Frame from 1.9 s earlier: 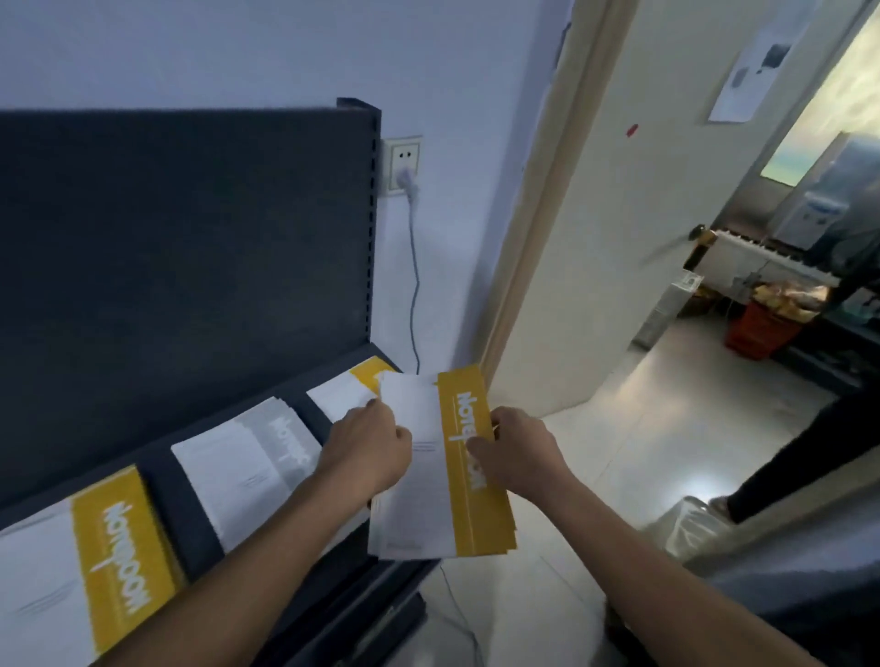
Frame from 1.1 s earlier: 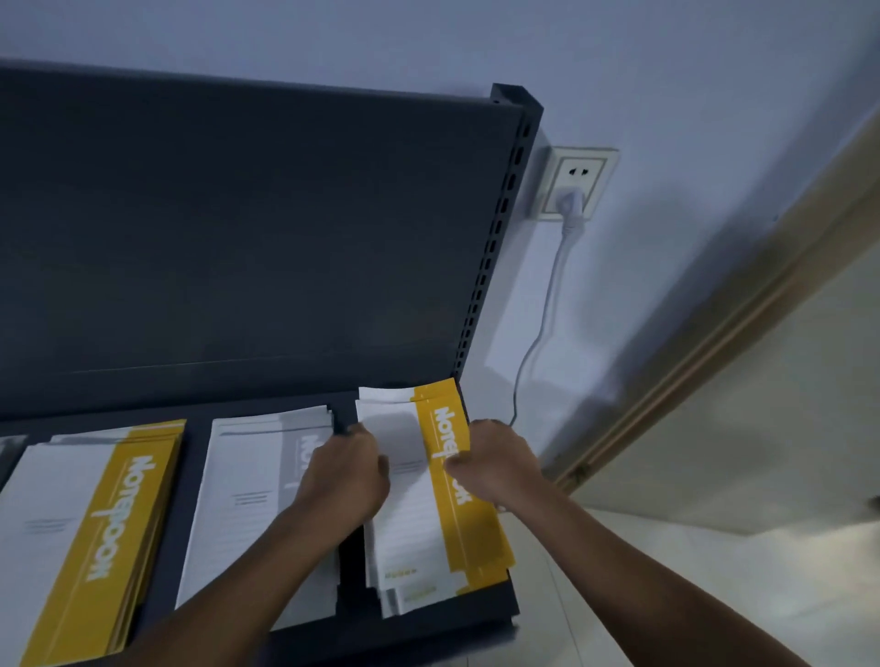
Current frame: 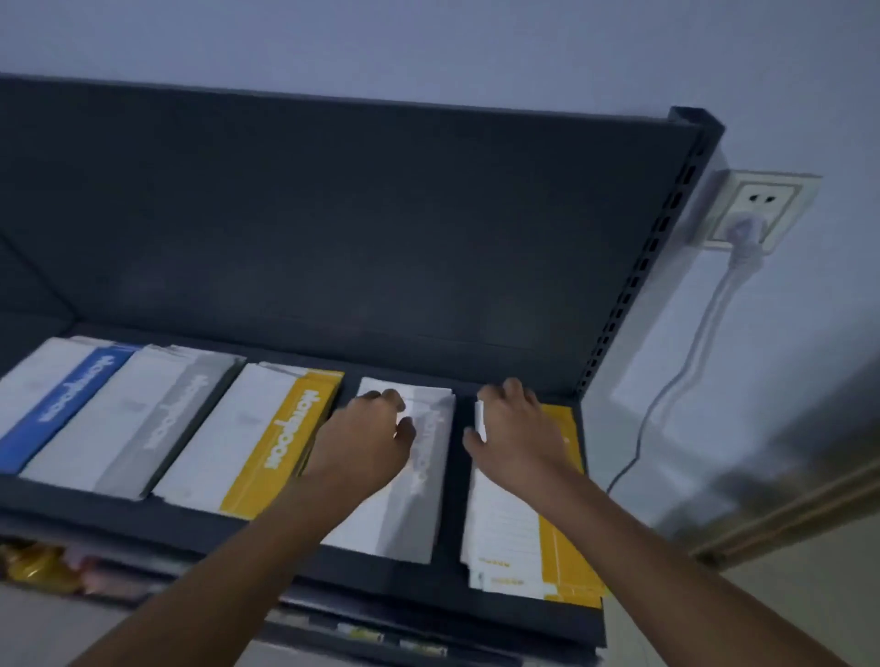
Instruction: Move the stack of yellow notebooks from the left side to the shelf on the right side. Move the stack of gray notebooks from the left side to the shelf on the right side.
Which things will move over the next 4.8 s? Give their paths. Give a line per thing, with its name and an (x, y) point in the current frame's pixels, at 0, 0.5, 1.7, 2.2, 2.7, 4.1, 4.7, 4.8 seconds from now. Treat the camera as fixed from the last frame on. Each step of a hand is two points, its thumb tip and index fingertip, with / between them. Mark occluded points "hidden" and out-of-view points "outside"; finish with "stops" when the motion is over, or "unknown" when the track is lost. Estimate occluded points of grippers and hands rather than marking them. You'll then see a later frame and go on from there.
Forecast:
left hand: (410, 411)/(403, 403) (20, 451)/(35, 457) outside outside outside outside outside outside
right hand: (469, 420)/(483, 396) (94, 437)/(109, 413) outside outside outside outside outside outside

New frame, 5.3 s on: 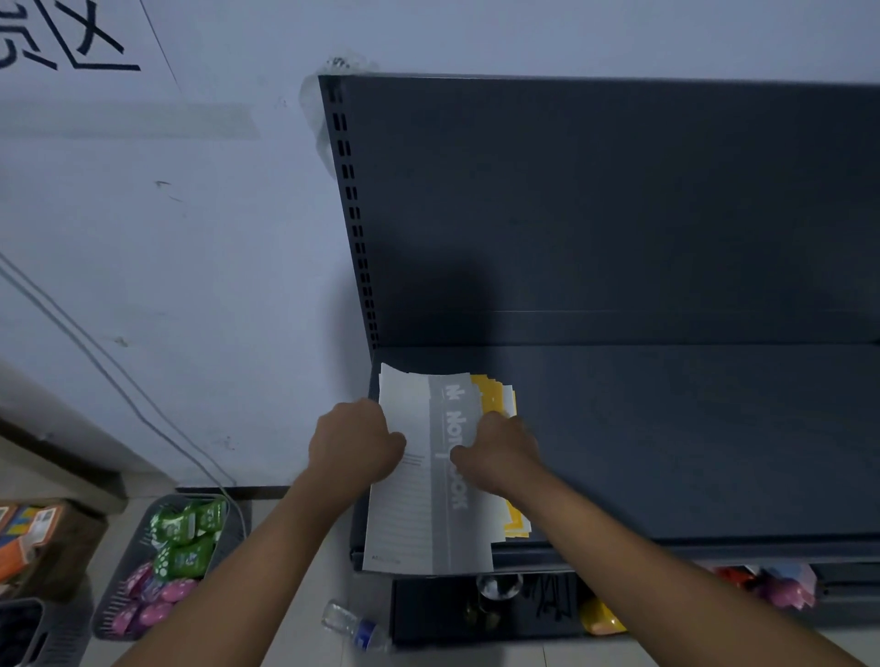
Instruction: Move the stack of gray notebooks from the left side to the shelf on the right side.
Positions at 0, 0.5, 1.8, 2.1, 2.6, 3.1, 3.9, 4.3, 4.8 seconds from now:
stack of gray notebooks: (430, 470) (404, 464) outside outside outside outside outside outside outside
left hand: (390, 427)/(371, 436) (382, 412)/(361, 419) outside/(849, 437) outside outside outside outside outside outside
right hand: (457, 446)/(477, 448) (455, 446)/(477, 442) outside outside outside outside outside outside outside

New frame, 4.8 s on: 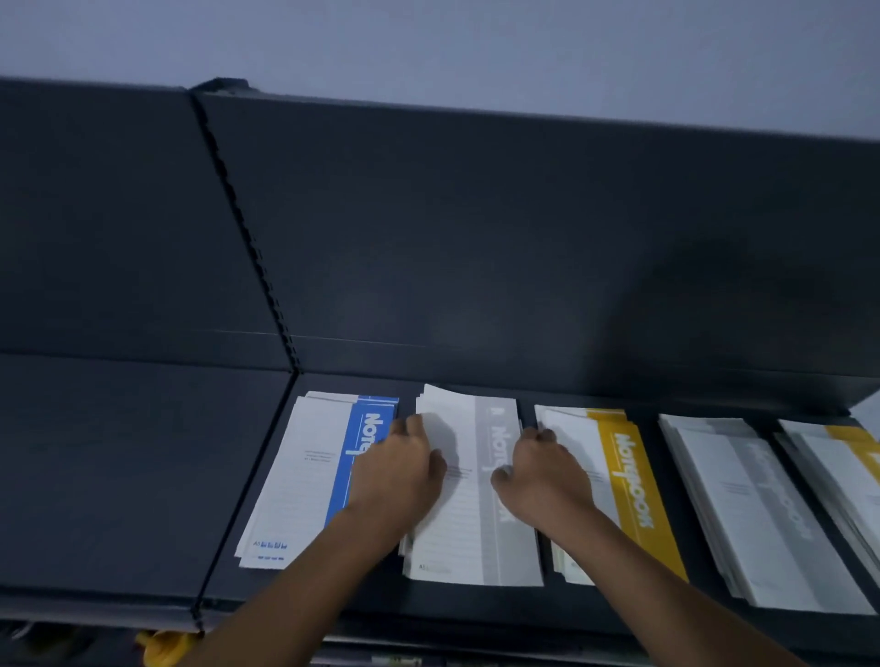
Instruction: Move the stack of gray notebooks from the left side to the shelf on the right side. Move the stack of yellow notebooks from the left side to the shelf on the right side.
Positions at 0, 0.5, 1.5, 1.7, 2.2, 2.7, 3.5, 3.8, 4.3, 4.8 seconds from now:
left hand: (438, 442)/(418, 421) (324, 430)/(319, 413) outside outside outside outside outside outside outside outside
right hand: (499, 461)/(522, 439) (367, 437)/(371, 414) outside outside outside outside outside outside outside outside

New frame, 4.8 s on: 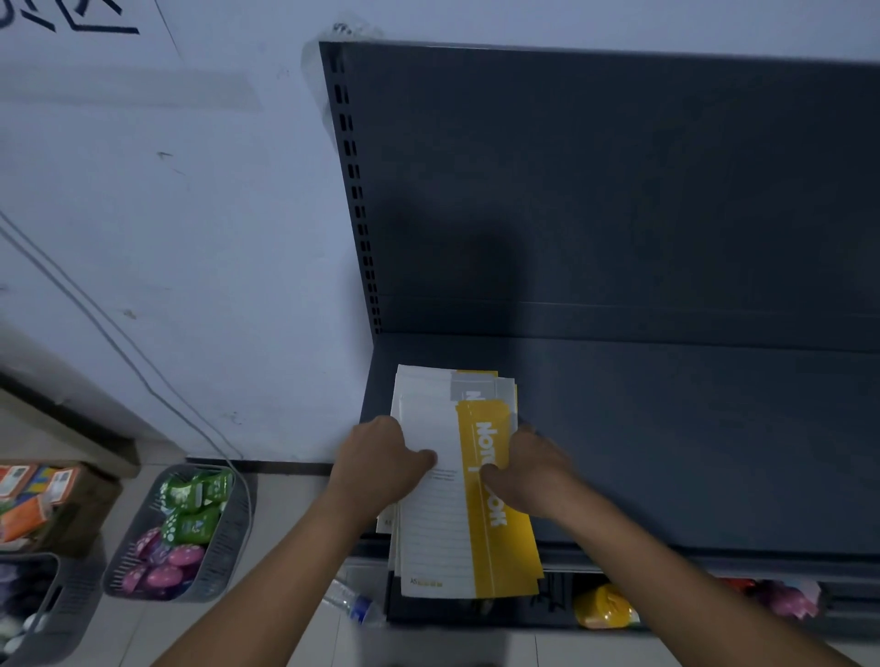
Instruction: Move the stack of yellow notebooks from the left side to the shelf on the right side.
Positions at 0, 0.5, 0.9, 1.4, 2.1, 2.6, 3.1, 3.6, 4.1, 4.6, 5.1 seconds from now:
stack of yellow notebooks: (461, 495) (457, 496) (435, 481) (478, 460) (855, 523) outside outside outside outside outside outside
left hand: (431, 447)/(402, 451) (430, 437)/(410, 421) (394, 432)/(373, 432) (452, 412)/(430, 364) (815, 448)/(798, 405) outside outside outside outside outside outside
right hand: (480, 461)/(511, 434) (487, 464)/(503, 451) (479, 449)/(497, 449) (513, 433)/(529, 433) outside outside outside outside outside outside outside

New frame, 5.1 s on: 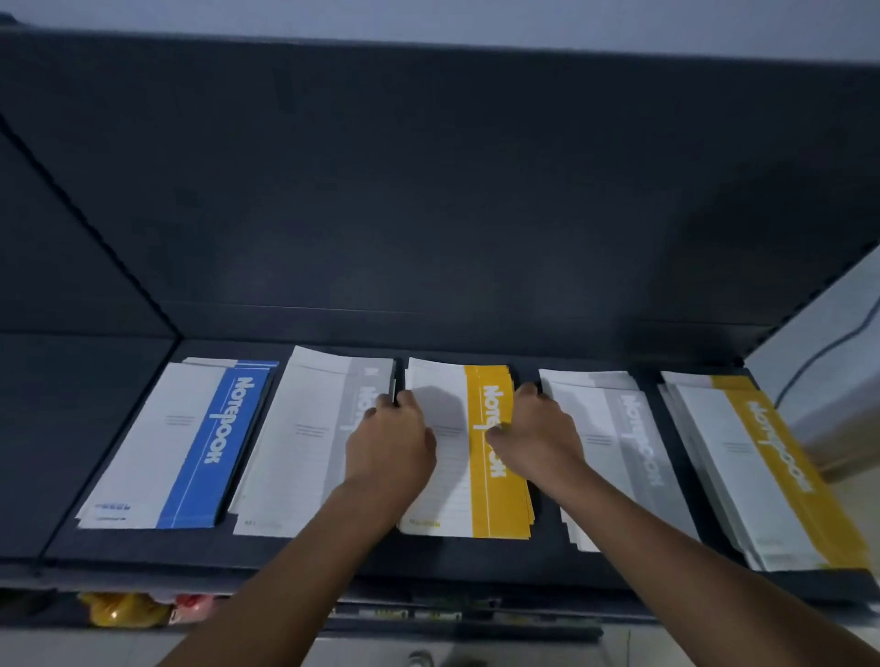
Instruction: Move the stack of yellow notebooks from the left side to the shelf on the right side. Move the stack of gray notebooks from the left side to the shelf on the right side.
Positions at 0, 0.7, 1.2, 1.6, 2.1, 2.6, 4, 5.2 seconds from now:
left hand: (426, 419)/(406, 398) (204, 443)/(203, 431) outside outside outside outside outside outside
right hand: (495, 424)/(515, 410) (272, 420)/(275, 405) outside outside outside outside outside outside

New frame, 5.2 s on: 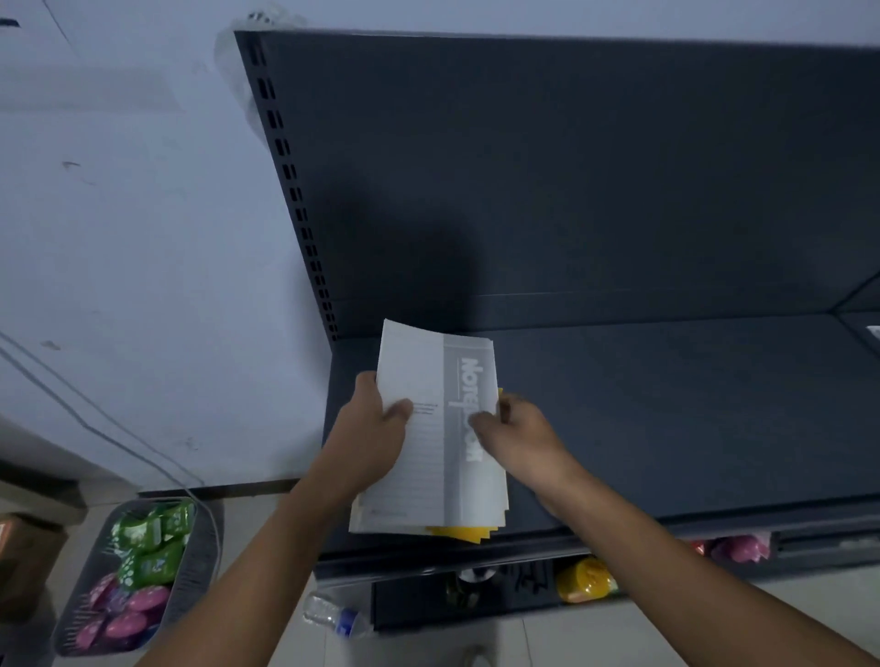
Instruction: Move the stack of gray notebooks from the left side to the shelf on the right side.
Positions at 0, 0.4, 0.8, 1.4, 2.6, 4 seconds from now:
stack of gray notebooks: (437, 428) (587, 445) (833, 479) outside outside outside
left hand: (404, 394)/(393, 384) (554, 404)/(531, 371) (807, 433)/(773, 382) outside outside outside
right hand: (476, 411)/(480, 420) (630, 438)/(638, 453) outside outside outside outside

